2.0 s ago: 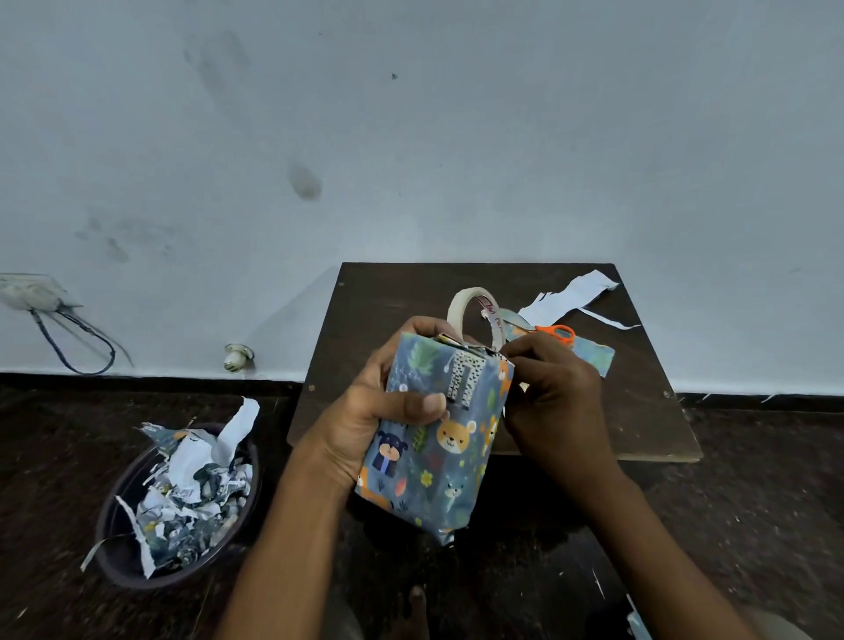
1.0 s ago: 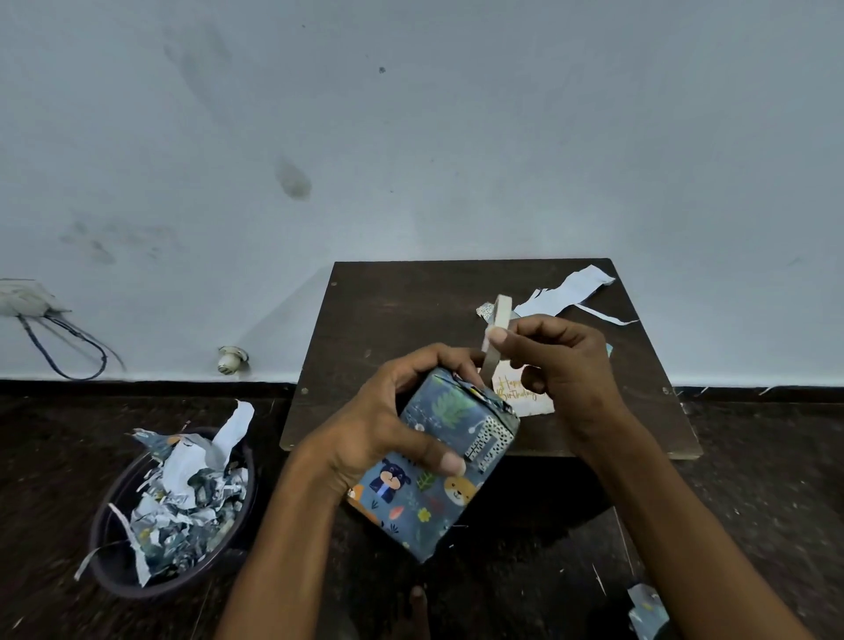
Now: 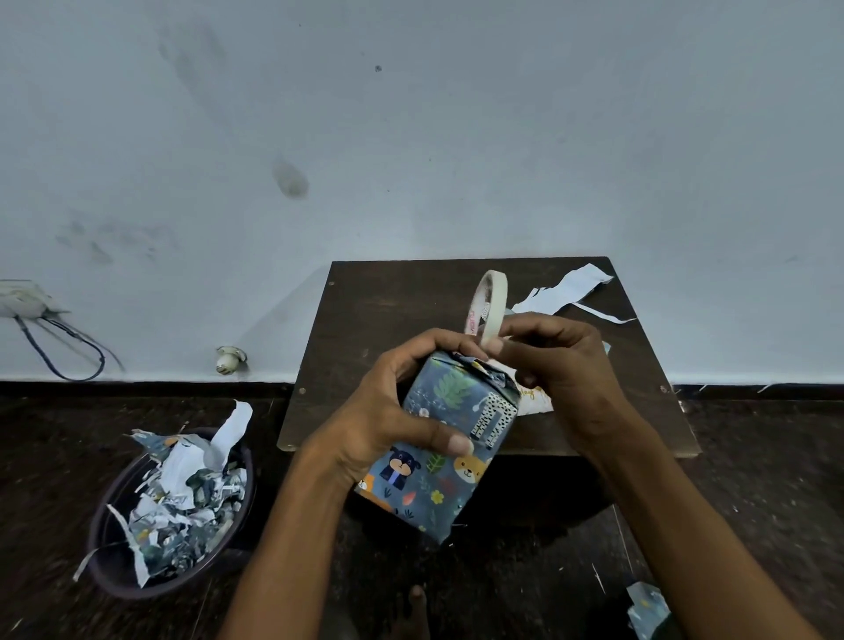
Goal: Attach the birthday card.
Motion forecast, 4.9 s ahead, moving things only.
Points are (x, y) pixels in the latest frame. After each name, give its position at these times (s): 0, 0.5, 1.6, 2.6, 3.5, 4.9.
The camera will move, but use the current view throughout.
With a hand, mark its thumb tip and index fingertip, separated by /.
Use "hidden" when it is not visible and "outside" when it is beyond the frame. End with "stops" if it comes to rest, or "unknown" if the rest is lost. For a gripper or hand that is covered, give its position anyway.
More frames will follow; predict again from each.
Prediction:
gift box wrapped in blue animal-print paper: (438, 446) (444, 456) (411, 391) (356, 391) stops
roll of clear tape: (487, 311) (488, 328) (513, 351) (529, 354) (519, 360) (516, 345)
left hand: (471, 443)/(475, 363) (481, 471)/(491, 384) (427, 378)/(458, 355) (530, 396)/(537, 374) (515, 394)/(516, 365) (476, 340)/(479, 323)
right hand: (486, 344)/(487, 340) (508, 342)/(491, 332) (533, 333)/(524, 341) (551, 350)/(538, 341) (521, 348)/(534, 342) (552, 346)/(540, 342)

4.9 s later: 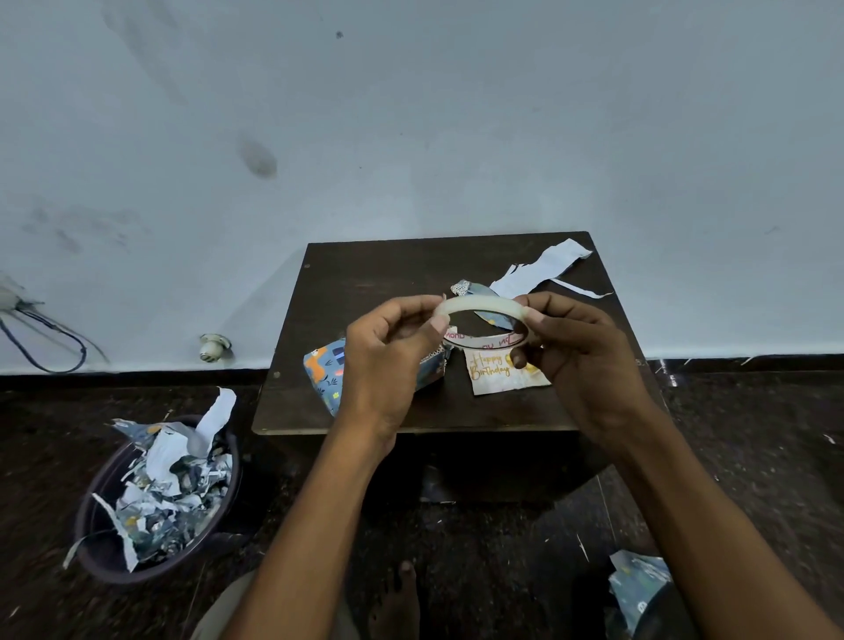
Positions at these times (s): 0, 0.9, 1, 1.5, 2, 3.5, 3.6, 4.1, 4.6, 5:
roll of clear tape: (483, 321) (475, 332) (474, 332) (472, 324) (473, 313) (452, 322) (449, 324) (468, 356) (476, 398) (480, 387)
left hand: (443, 317)/(446, 299) (428, 315)/(436, 324) (432, 311)/(436, 324) (418, 326)/(439, 314) (423, 320)/(430, 305) (407, 306)/(415, 311) (399, 308)/(408, 313) (405, 306)/(414, 313) (451, 335)/(457, 343) (441, 326)/(450, 331)
right hand: (518, 320)/(507, 317) (500, 329)/(492, 331) (498, 329)/(491, 329) (502, 320)/(497, 320) (506, 316)/(499, 311) (481, 331)/(475, 323) (475, 339)/(471, 332) (490, 396)/(478, 390) (488, 366)/(458, 336) (470, 367)/(462, 360)

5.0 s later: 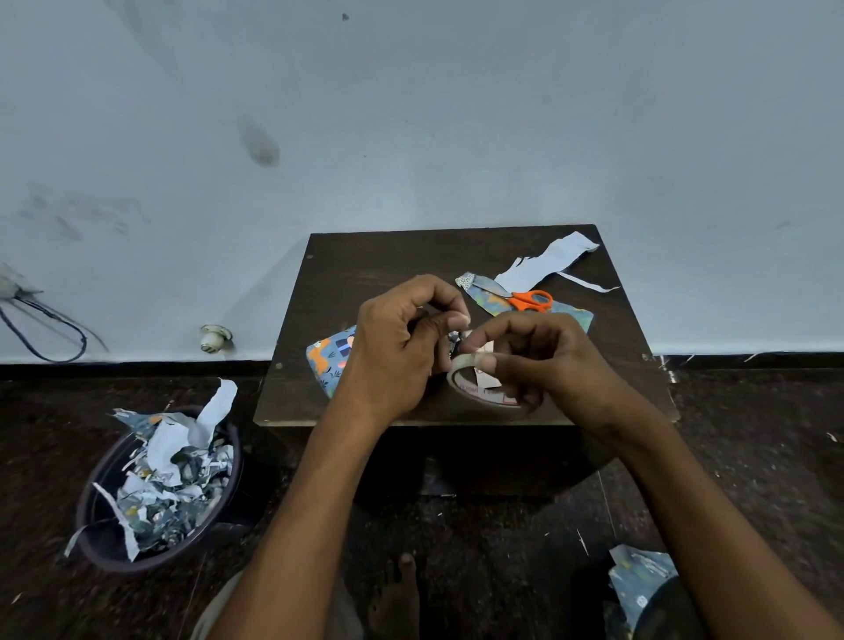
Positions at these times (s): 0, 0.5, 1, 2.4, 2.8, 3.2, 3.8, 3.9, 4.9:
gift box wrapped in blue animal-print paper: (335, 359) (335, 359) (335, 359) (447, 327) (454, 325) (456, 320) (467, 313) (467, 315) (422, 349)
roll of clear tape: (487, 380) (503, 396) (527, 388) (527, 334) (536, 310) (546, 309) (548, 306) (548, 306) (529, 311)
left hand: (447, 318)/(457, 323) (458, 312)/(462, 314) (443, 326)/(435, 277) (424, 372)/(465, 261) (437, 354)/(474, 264) (478, 330)/(468, 271) (466, 318)/(454, 305) (460, 315)/(452, 302) (412, 301)/(414, 261)
right hand: (477, 359)/(469, 353) (494, 330)/(474, 366) (512, 329)/(509, 346) (482, 294)/(503, 288) (483, 289)/(516, 287) (482, 287)/(527, 283) (485, 282)/(532, 279) (483, 284)/(530, 280) (463, 301)/(500, 289)

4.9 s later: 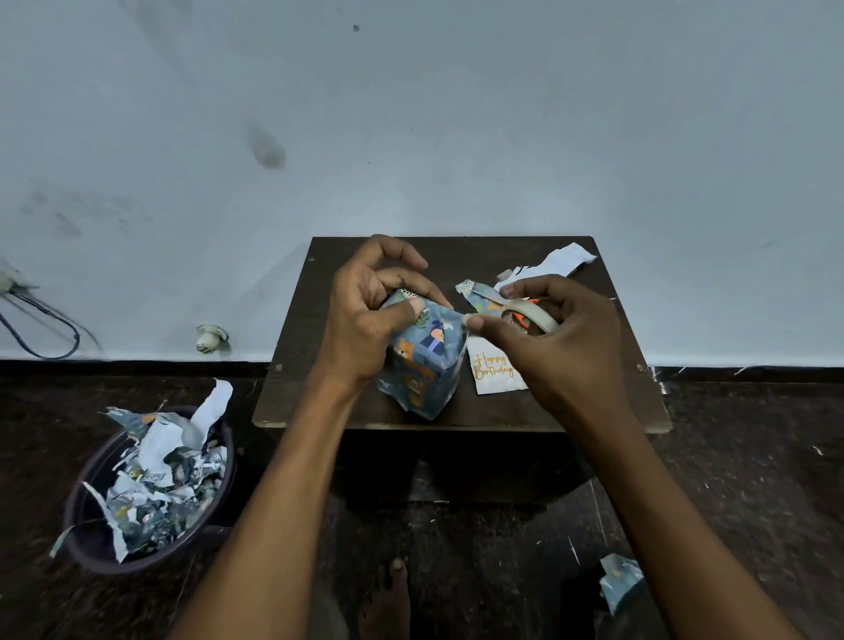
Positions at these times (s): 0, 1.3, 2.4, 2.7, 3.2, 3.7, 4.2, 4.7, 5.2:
gift box wrapped in blue animal-print paper: (425, 354) (439, 349) (470, 357) (482, 359) (484, 359) (490, 359) (470, 361) (473, 360) (463, 355)
roll of clear tape: (530, 319) (544, 358) (555, 385) (566, 391) (565, 403) (571, 412) (556, 406) (578, 404) (563, 408)
left hand: (415, 306)/(418, 267) (463, 307)/(470, 289) (483, 297)/(507, 294) (491, 301)/(516, 301) (491, 303)/(516, 300) (495, 345)/(529, 313) (475, 325)/(501, 299) (479, 331)/(507, 303) (460, 322)/(490, 294)
right hand: (467, 308)/(501, 297) (505, 307)/(508, 329) (497, 328)/(510, 344) (499, 333)/(511, 345) (485, 350)/(520, 359) (508, 363)/(535, 352) (480, 349)/(520, 373) (509, 350)/(551, 373) (485, 355)/(512, 384)

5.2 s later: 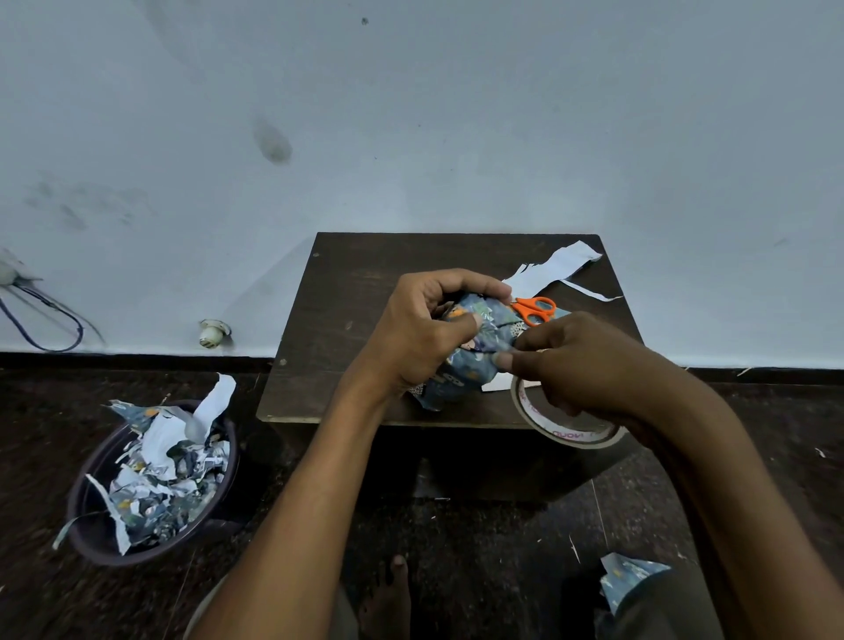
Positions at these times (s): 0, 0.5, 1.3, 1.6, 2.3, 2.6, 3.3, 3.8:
gift box wrapped in blue animal-print paper: (470, 351) (454, 346) (437, 336) (441, 334) (440, 313) (431, 310) stops
roll of clear tape: (570, 405) (518, 400) (498, 372) (487, 377) (467, 360) (453, 358) (453, 349) (450, 350)
orange-handled scissors: (526, 307) (526, 307) (526, 307) (526, 307) (515, 303) (508, 302) (511, 312) (506, 282)
left hand: (467, 318)/(497, 290) (480, 308)/(484, 291) (439, 278)/(444, 263) (439, 267)/(441, 263) (455, 336)/(452, 265) (421, 332)/(440, 261) (427, 326)/(396, 271) (412, 328)/(397, 323)
right hand: (492, 351)/(519, 381) (470, 350)/(508, 360) (467, 318)/(473, 349) (459, 318)/(474, 356) (534, 303)/(525, 293) (523, 312)/(524, 292) (523, 333)/(545, 325) (509, 315)/(514, 293)

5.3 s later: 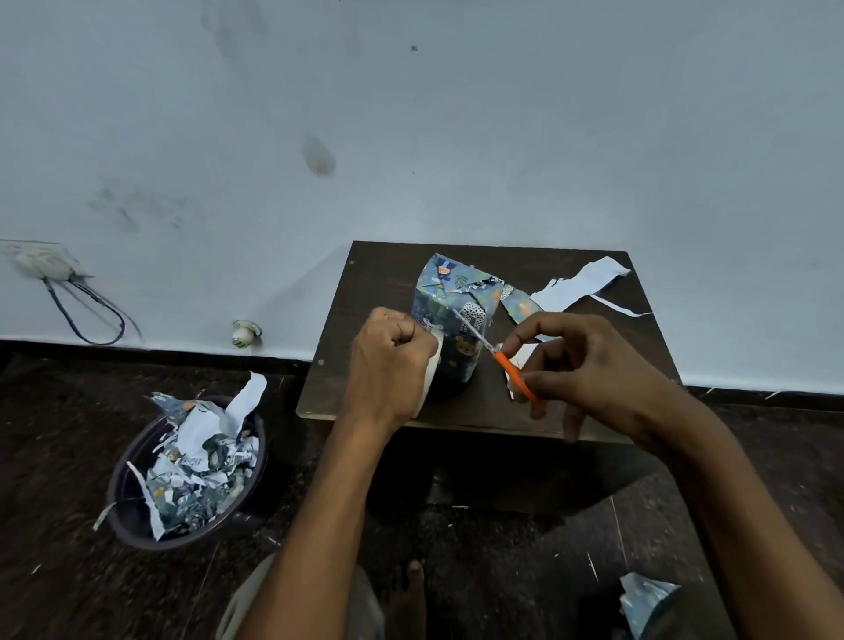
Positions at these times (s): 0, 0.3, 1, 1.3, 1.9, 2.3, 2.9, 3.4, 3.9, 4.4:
gift box wrapped in blue animal-print paper: (455, 317) (455, 317) (455, 317) (455, 317) (455, 317) (455, 317) (455, 317) (451, 310) (462, 301) (462, 301)
roll of clear tape: (429, 371) (431, 372) (428, 373) (427, 375) (426, 366) (421, 376) (420, 376) (414, 380) (442, 384) (480, 395)
orange-handled scissors: (498, 355) (495, 363) (476, 350) (474, 354) (536, 332) (542, 356) hidden hidden (525, 344) (525, 344)
left hand: (427, 339)/(431, 362) (428, 340)/(433, 364) (429, 341)/(436, 368) (424, 342)/(431, 363) (421, 344)/(420, 376) (418, 349)/(420, 370) (417, 345)/(415, 368) (414, 350)/(408, 372) (447, 356)/(439, 377) (468, 354)/(475, 375)
right hand: (521, 380)/(506, 360) (499, 397)/(503, 371) (501, 363)/(488, 358) (495, 368)/(486, 364) (560, 351)/(538, 333) (552, 370)/(548, 355) (480, 268)/(486, 250) (448, 314)/(464, 265) (489, 339)/(502, 312) (510, 392)/(509, 382)

